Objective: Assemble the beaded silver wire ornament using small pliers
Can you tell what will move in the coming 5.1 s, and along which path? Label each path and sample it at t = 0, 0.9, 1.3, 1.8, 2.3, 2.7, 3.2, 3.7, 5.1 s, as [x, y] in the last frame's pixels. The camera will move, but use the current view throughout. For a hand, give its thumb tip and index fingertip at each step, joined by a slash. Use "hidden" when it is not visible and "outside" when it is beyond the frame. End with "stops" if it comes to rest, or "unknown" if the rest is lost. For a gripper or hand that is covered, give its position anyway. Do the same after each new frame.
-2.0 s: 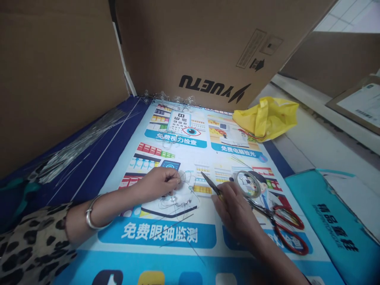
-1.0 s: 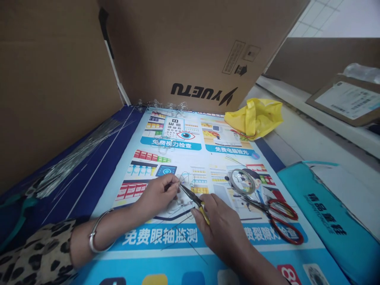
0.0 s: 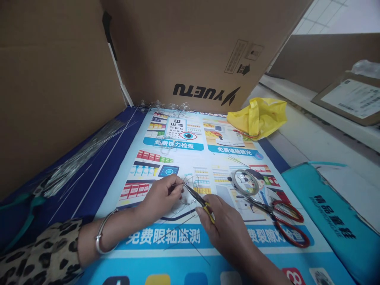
small yellow-handled pliers: [203, 203] [200, 202] [200, 203] [199, 203] [199, 203] [210, 203] [212, 188] hidden [211, 185]
right hand: [201, 209]/[203, 206] [200, 207]/[202, 201] [199, 207]/[199, 205] [197, 207]/[199, 213] [199, 210]/[199, 205] [207, 208]/[206, 196] [211, 192]/[208, 184] [197, 187]/[203, 196] [193, 191]/[192, 194]

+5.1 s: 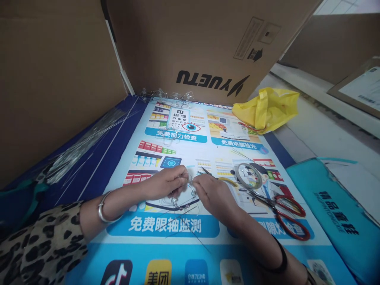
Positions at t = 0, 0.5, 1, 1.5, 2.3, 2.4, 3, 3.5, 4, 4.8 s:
small yellow-handled pliers: [217, 179] [217, 179] [217, 179] [217, 179] [217, 179] [217, 179] [217, 179] [215, 181] [216, 182] [211, 195]
left hand: [188, 180]/[186, 184] [183, 184]/[182, 189] [181, 182]/[181, 189] [182, 183]/[181, 189] [181, 185]/[181, 186] [181, 186]/[186, 185] [191, 184]/[190, 190] [188, 184]/[186, 187] stops
right hand: [196, 183]/[195, 186] [201, 185]/[197, 188] [203, 189]/[199, 198] [198, 188]/[198, 193] [203, 187]/[198, 189] [204, 185]/[197, 184] [204, 182]/[198, 179] [207, 182]/[208, 171] [216, 192]/[218, 173] [214, 202]/[212, 193]

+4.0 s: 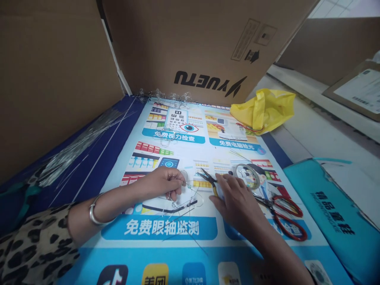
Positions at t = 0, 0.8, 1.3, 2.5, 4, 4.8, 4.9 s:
small yellow-handled pliers: [214, 183] [208, 196] [212, 192] [207, 194] stops
right hand: [214, 193]/[216, 174] [211, 203]/[210, 195] [212, 198]/[212, 191] [207, 199]/[207, 192] [206, 197]/[201, 190] [208, 198]/[206, 191] [207, 197]/[205, 190]

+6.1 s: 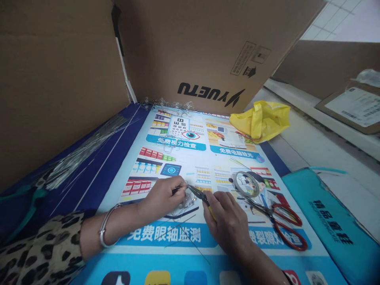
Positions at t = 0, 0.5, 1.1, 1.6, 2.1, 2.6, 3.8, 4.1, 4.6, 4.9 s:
beaded silver wire ornament: [185, 196] [185, 197] [186, 198] [186, 199] [185, 197] [184, 191] [186, 190] stops
left hand: [182, 190]/[182, 196] [182, 190]/[182, 195] [183, 191]/[183, 197] [182, 191]/[181, 198] [181, 189]/[182, 194] [184, 190]/[184, 193] [186, 196]/[182, 193] [182, 194]/[179, 195] [178, 189]/[180, 191] [176, 201]/[182, 208]
right hand: [206, 205]/[204, 191] [204, 205]/[202, 193] [206, 207]/[203, 191] [205, 205]/[202, 193] [209, 205]/[204, 195] [213, 203]/[209, 201] [211, 206]/[205, 199] [211, 206]/[204, 199] [210, 203]/[203, 194] [210, 203]/[204, 194]

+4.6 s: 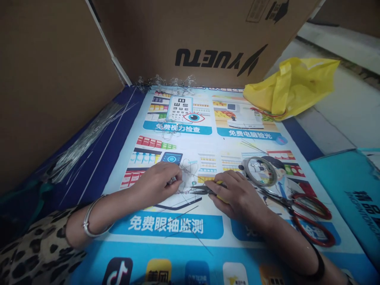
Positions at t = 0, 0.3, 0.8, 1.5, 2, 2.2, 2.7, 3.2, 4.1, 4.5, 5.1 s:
small yellow-handled pliers: [211, 190] [210, 189] [208, 187] [218, 180] [220, 174] [219, 173] [219, 174] [214, 178] [216, 180] [216, 180] [214, 178]
beaded silver wire ornament: [185, 179] [184, 180] [182, 182] [182, 180] [184, 178] [184, 177] [183, 177] [184, 177] [183, 175] [181, 172] [181, 172]
left hand: [177, 180]/[179, 183] [172, 195]/[180, 203] [177, 201]/[173, 199] [178, 185]/[181, 180] [188, 197]/[189, 163] [189, 197]/[187, 161] [188, 196]/[185, 158] [187, 193]/[191, 162] [189, 193]/[184, 155] [189, 192]/[181, 155] [189, 186]/[179, 153]
right hand: [214, 195]/[206, 184] [214, 194]/[207, 184] [212, 192]/[205, 181] [224, 184]/[216, 174] [220, 179]/[217, 166] [220, 178]/[216, 165] [219, 180]/[215, 167] [214, 182]/[209, 171] stops

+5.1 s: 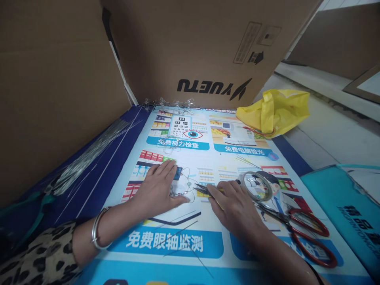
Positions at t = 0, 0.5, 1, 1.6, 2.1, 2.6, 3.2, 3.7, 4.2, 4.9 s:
small yellow-handled pliers: [212, 192] [212, 199] [205, 213] [208, 209] [214, 202] [209, 208] [210, 211] [218, 188] [220, 192] [220, 192]
left hand: [188, 199]/[179, 167] [186, 201]/[179, 167] [185, 195]/[180, 169] [174, 186]/[178, 183] [177, 208]/[189, 204] [175, 207]/[168, 210] [165, 219]/[180, 213] [159, 224]/[165, 227] [161, 229]/[174, 228] [180, 147]/[180, 150]
right hand: [214, 197]/[208, 186] [214, 204]/[207, 193] [212, 217]/[203, 211] [215, 212]/[207, 206] [220, 205]/[213, 196] [216, 213]/[208, 206] [219, 214]/[209, 207] [220, 194]/[217, 183] [191, 227]/[185, 222] [198, 149]/[193, 154]

